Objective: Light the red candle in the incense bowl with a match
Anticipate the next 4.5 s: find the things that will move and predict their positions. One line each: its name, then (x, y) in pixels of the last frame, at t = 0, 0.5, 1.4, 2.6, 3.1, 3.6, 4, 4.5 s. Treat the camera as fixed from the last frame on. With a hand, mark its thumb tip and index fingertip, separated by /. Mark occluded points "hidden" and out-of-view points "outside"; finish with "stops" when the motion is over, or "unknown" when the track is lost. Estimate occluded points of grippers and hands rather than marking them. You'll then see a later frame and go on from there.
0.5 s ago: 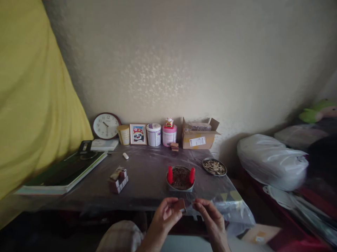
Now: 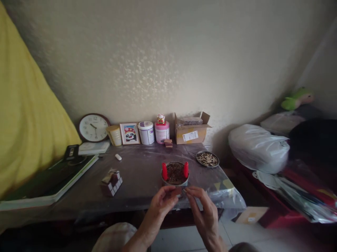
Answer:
wooden match: (184, 190) (181, 191) (184, 192) (182, 194) (183, 194) (193, 185) (183, 195) (191, 187)
right hand: (190, 195)/(187, 193) (188, 197)/(185, 194) (192, 200)/(189, 198) (189, 201)/(185, 200) (191, 201)/(187, 201) (198, 190)/(196, 189) (190, 200)/(188, 201) (194, 192)/(191, 191)

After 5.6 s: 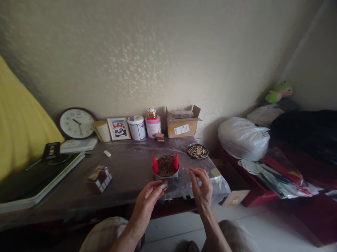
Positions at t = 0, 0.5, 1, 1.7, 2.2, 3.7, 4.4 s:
wooden match: (186, 169) (183, 166) (180, 163) (180, 163) (179, 163) (176, 164) (176, 164)
right hand: (191, 172)/(189, 172) (187, 168)/(184, 168) (185, 164)/(182, 165) (184, 164)/(181, 165) (182, 164)/(180, 167) (181, 166)/(177, 167) (181, 166)/(178, 167)

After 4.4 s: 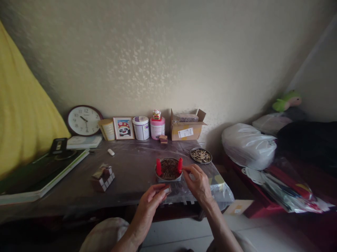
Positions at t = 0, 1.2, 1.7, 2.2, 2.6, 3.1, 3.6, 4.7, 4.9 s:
small brown matchbox: (166, 189) (167, 189) (170, 192) (172, 197) (172, 199) (171, 197) (174, 207) (168, 205) (165, 204)
wooden match: (181, 168) (191, 171) (202, 156) hidden hidden hidden hidden hidden hidden
left hand: (165, 190)/(167, 186) (165, 190)/(166, 187) (168, 193)/(169, 190) (172, 199)/(172, 190) (167, 194)/(175, 190) (169, 196)/(174, 187) (172, 200)/(179, 195) (167, 198)/(172, 191) (164, 195)/(169, 188)
right hand: (185, 170)/(182, 171) (194, 170)/(192, 170) (203, 157)/(203, 155) (174, 205)/(173, 194) (176, 209)/(173, 198) (175, 203)/(171, 193) (180, 194)/(174, 195) (186, 195)/(183, 197) (184, 198)/(181, 201)

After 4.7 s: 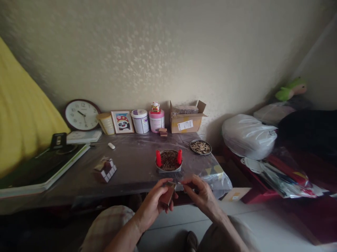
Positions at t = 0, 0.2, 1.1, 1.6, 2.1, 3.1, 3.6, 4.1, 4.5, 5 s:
small brown matchbox: (168, 194) (165, 193) (167, 190) (171, 189) (168, 182) (167, 181) (163, 176) stops
wooden match: (180, 183) (178, 186) (174, 178) (177, 179) (181, 179) (185, 173) (193, 165) (191, 161) (189, 159) (187, 155)
left hand: (168, 187)/(172, 181) (164, 185)/(169, 178) (168, 183)/(170, 177) (170, 186)/(173, 182) (166, 183)/(169, 177) (163, 180)/(165, 179) (159, 177)/(160, 176) stops
right hand: (185, 184)/(183, 186) (184, 187)/(181, 190) (170, 202)/(175, 179) (174, 196)/(175, 182) (190, 179)/(188, 177) (187, 175)/(183, 174) (196, 168)/(194, 167) (196, 165)/(193, 164) (193, 162)/(191, 162) (191, 158)/(191, 158)

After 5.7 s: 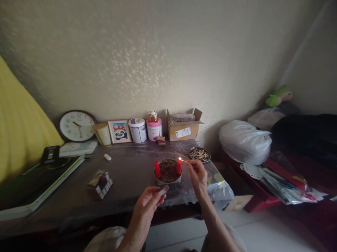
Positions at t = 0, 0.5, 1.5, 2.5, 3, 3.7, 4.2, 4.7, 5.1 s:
small brown matchbox: (164, 190) (163, 190) (164, 190) (164, 190) (164, 191) (164, 191) (165, 191) (166, 193) (171, 198)
wooden match: (183, 160) (182, 161) (182, 161) (182, 161) (182, 161) (184, 160) (210, 160) (208, 163) (203, 151)
left hand: (160, 192)/(161, 190) (159, 192)/(161, 191) (159, 191)/(161, 190) (159, 192)/(161, 191) (160, 192)/(161, 191) (160, 192)/(161, 191) (159, 191)/(162, 192) (160, 193)/(162, 193) (165, 197)/(166, 197)
right hand: (188, 163)/(187, 164) (186, 162)/(186, 164) (186, 162)/(185, 164) (185, 162)/(185, 164) (186, 162)/(186, 165) (188, 161)/(188, 163) (215, 159)/(216, 163) (208, 162)/(208, 164) (204, 150)/(205, 152)

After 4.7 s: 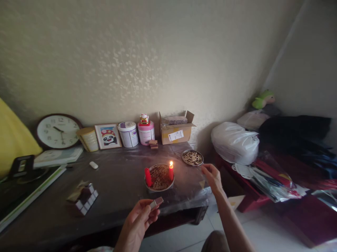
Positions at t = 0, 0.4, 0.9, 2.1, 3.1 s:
small brown matchbox: (156, 203) (162, 208) (161, 214) (161, 222) (163, 221)
wooden match: (201, 166) (195, 154) hidden hidden hidden
left hand: (149, 204)/(152, 204) (155, 208)/(157, 208) (161, 214)/(160, 212) (159, 234)/(163, 216) (160, 236)/(164, 216)
right hand: (200, 166)/(201, 167) (196, 153)/(197, 154) (178, 204)/(176, 209) (164, 230)/(162, 215) (166, 229)/(164, 210)

